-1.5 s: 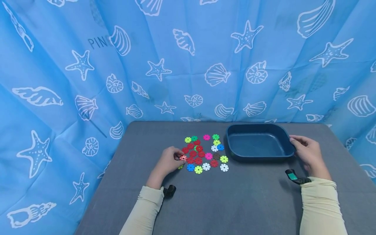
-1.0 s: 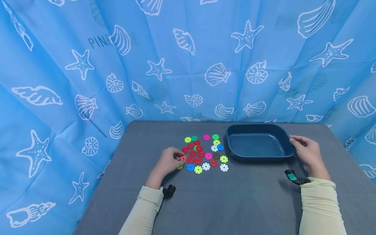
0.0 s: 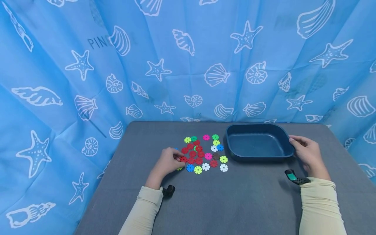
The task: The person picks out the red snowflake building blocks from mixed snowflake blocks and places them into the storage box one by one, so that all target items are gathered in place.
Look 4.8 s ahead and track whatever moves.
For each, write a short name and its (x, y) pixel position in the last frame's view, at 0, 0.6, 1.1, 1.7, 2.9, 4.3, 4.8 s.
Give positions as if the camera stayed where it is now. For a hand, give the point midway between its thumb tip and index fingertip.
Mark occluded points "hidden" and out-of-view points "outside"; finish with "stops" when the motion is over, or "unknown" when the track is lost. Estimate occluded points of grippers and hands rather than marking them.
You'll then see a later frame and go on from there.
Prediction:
red snowflake block: (183, 159) (184, 158) (187, 151) (194, 147) (213, 144) (233, 144) (237, 144)
left hand: (189, 160) (189, 159) (192, 152) (199, 148) (219, 145) (239, 145) (243, 146)

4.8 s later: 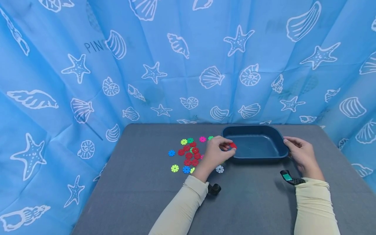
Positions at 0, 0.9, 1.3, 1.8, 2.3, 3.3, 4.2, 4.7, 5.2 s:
red snowflake block: (233, 146) (260, 152) stops
left hand: (238, 147) (235, 146) (224, 145) (211, 144) (203, 143) (188, 143) (186, 149) (186, 151) (185, 152)

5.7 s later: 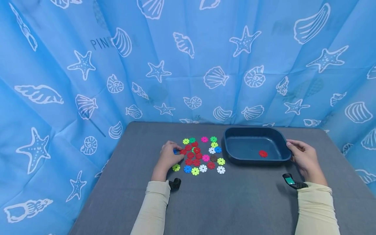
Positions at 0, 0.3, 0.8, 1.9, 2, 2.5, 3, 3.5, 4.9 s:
red snowflake block: (183, 152) (183, 152) (183, 152) (184, 151) (185, 151) (186, 150) (187, 149) (189, 147) (215, 143)
left hand: (187, 152) (187, 152) (187, 153) (188, 152) (188, 151) (189, 150) (190, 149) (192, 148) (220, 146)

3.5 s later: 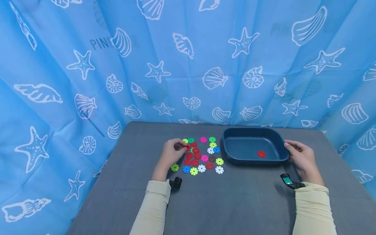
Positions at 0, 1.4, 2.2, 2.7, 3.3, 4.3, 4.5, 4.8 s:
red snowflake block: (188, 148) (214, 144) (230, 144) (235, 145) (240, 147) (237, 157) stops
left hand: (190, 148) (218, 146) (233, 146) (239, 146) (243, 146) (215, 141) (209, 141) (204, 142)

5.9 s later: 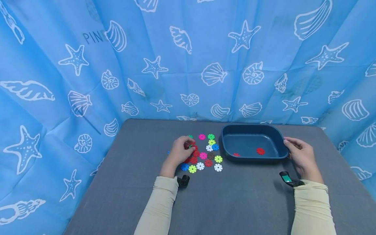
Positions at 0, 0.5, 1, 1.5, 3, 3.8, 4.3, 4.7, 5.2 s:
red snowflake block: (188, 145) (190, 147) (192, 147) (192, 148) (192, 149) (192, 148) (194, 147) (197, 147) (203, 146)
left hand: (199, 145) (199, 146) (200, 146) (200, 147) (199, 149) (199, 148) (201, 147) (204, 147) (209, 146)

